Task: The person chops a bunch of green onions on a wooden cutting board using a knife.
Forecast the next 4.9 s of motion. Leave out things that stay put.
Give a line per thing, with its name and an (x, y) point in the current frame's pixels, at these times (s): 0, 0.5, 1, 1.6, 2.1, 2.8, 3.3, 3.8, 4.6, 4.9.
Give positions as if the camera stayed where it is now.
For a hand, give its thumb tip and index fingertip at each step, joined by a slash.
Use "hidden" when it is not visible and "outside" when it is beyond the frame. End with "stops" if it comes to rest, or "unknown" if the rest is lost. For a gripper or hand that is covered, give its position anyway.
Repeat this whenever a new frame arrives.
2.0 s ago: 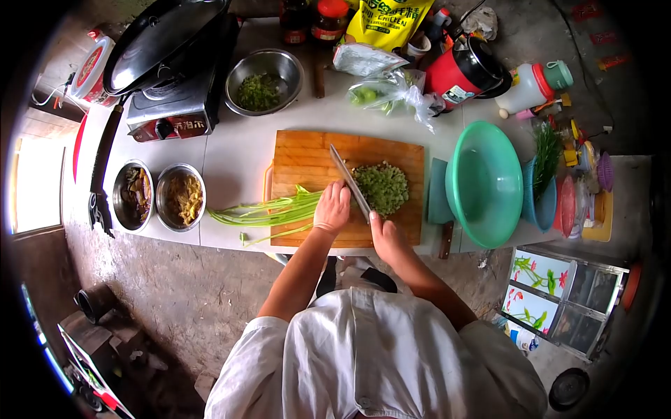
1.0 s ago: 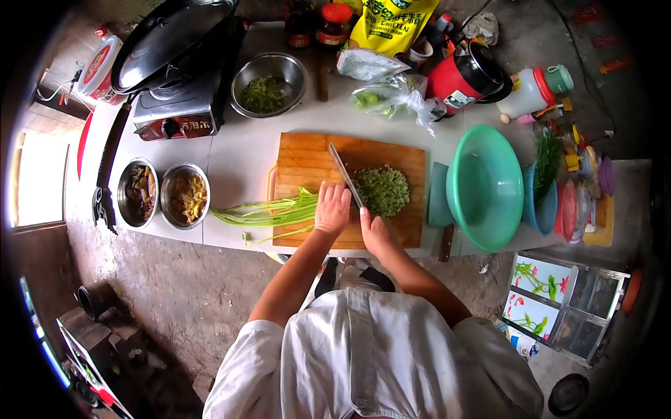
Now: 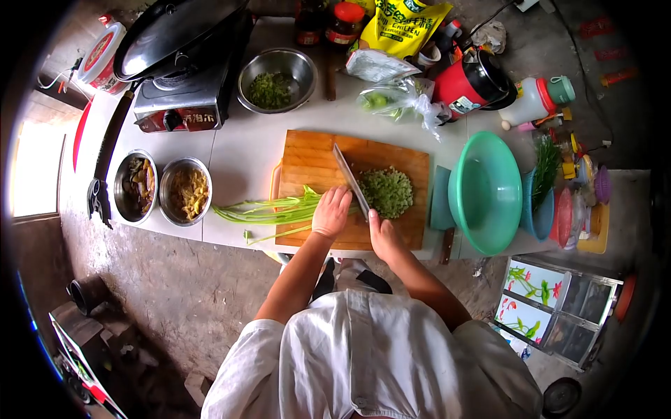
left hand: (346, 204)/(348, 192) (345, 204)/(345, 195) (344, 203)/(345, 194) (344, 204)/(343, 197) (344, 219)/(338, 190) (355, 213)/(346, 188) (346, 208)/(349, 198) stops
right hand: (371, 210)/(374, 234) (369, 212)/(374, 236) (367, 214)/(373, 237) (361, 214)/(368, 237) (360, 210)/(366, 232) (371, 215)/(374, 230) (377, 224)/(376, 237) (368, 212)/(371, 233) (370, 219)/(376, 240) (367, 209)/(369, 229)

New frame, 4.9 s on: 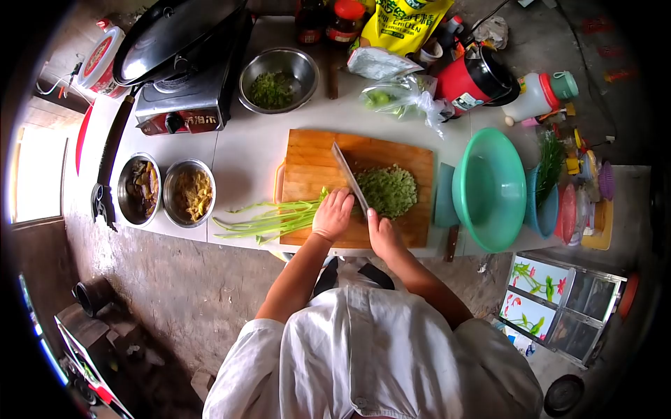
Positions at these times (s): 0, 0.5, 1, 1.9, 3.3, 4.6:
right hand: (370, 208)/(373, 228) (367, 209)/(370, 231) (365, 212)/(369, 235) (355, 211)/(364, 234) (379, 226)/(377, 230) (369, 218)/(376, 236)

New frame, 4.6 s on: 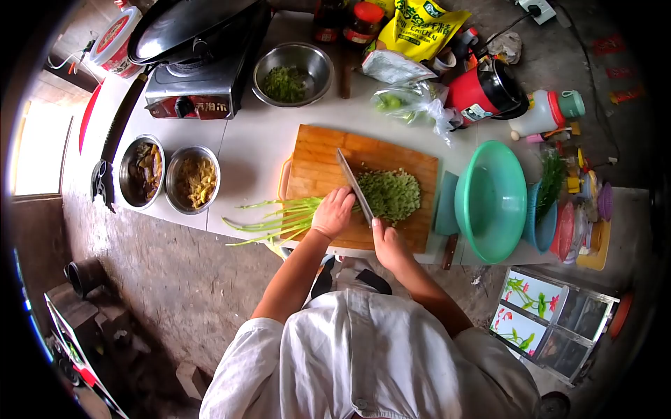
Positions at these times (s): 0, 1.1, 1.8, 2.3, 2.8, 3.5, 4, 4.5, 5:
steel kitchen knife: (358, 189) (351, 185) (349, 185) (349, 194) (343, 184) (344, 183) (339, 181) (339, 187) (339, 189)
left hand: (348, 206)/(351, 197) (346, 208)/(347, 200) (342, 217)/(346, 199) (342, 215)/(344, 199) (341, 213)/(343, 200) (339, 212)/(342, 202) (339, 211)/(340, 202) stops
right hand: (373, 218)/(378, 238) (362, 217)/(369, 239) (365, 216)/(370, 236) (367, 227)/(374, 246) (358, 215)/(364, 235) (362, 212)/(365, 234) (357, 209)/(360, 231) (358, 214)/(363, 238) (357, 216)/(363, 240)

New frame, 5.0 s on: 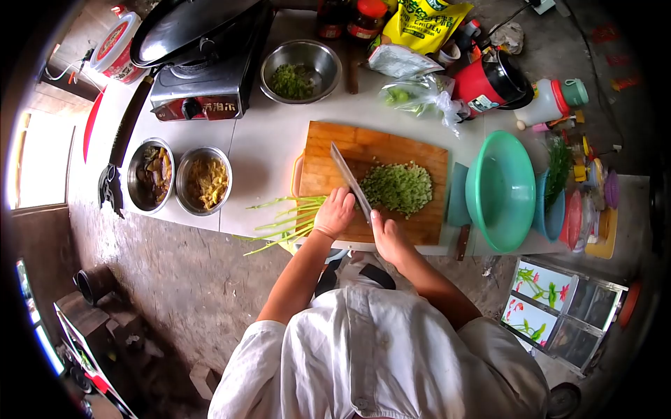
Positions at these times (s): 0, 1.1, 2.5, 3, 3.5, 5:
steel kitchen knife: (353, 183) (374, 171) (366, 180) stops
bunch of green onions: (307, 214) (325, 214) (316, 214) stops
left hand: (349, 208)/(350, 199) (368, 199)/(370, 183) (357, 201)/(361, 194) stops
right hand: (372, 210)/(378, 234) (394, 196)/(397, 217) (388, 209)/(387, 219) (387, 210)/(386, 215) (385, 210)/(384, 217) (386, 210)/(385, 221)

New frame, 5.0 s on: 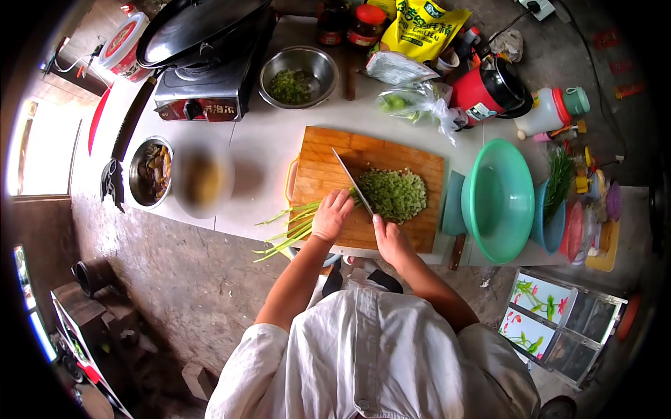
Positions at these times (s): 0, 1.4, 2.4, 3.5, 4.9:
steel kitchen knife: (355, 185) (347, 181) (341, 182) (339, 184) (329, 188)
left hand: (350, 209)/(350, 202) (346, 207)/(349, 199) (346, 207)/(346, 201) (338, 215)/(344, 202) (335, 213)/(338, 203)
right hand: (376, 216)/(376, 227) (370, 208)/(375, 226) (364, 209)/(370, 226) (359, 213)/(368, 234) (348, 216)/(360, 236)

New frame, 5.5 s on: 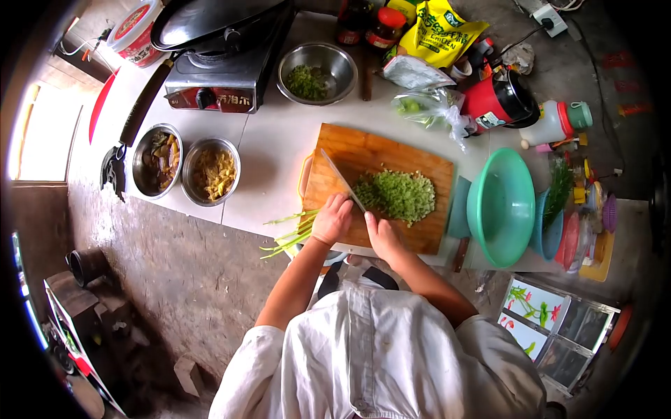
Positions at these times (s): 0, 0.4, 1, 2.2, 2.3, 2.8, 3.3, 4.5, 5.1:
steel kitchen knife: (346, 184) (340, 185) (363, 183) (374, 183) (373, 183) (365, 183) (364, 186) (361, 181) (358, 186)
left hand: (349, 213)/(352, 203) (347, 214)/(349, 204) (352, 214)/(360, 201) (364, 202)/(366, 193) (363, 202)/(365, 195) (362, 203)/(364, 196) (359, 202)/(362, 191) (359, 209)/(362, 198) (356, 207)/(360, 197)
right hand: (366, 213)/(375, 233) (359, 215)/(370, 236) (386, 207)/(389, 229) (394, 212)/(395, 225) (393, 213)/(393, 225) (382, 217)/(390, 231) (385, 215)/(393, 231) (379, 211)/(384, 228) (378, 215)/(385, 232)

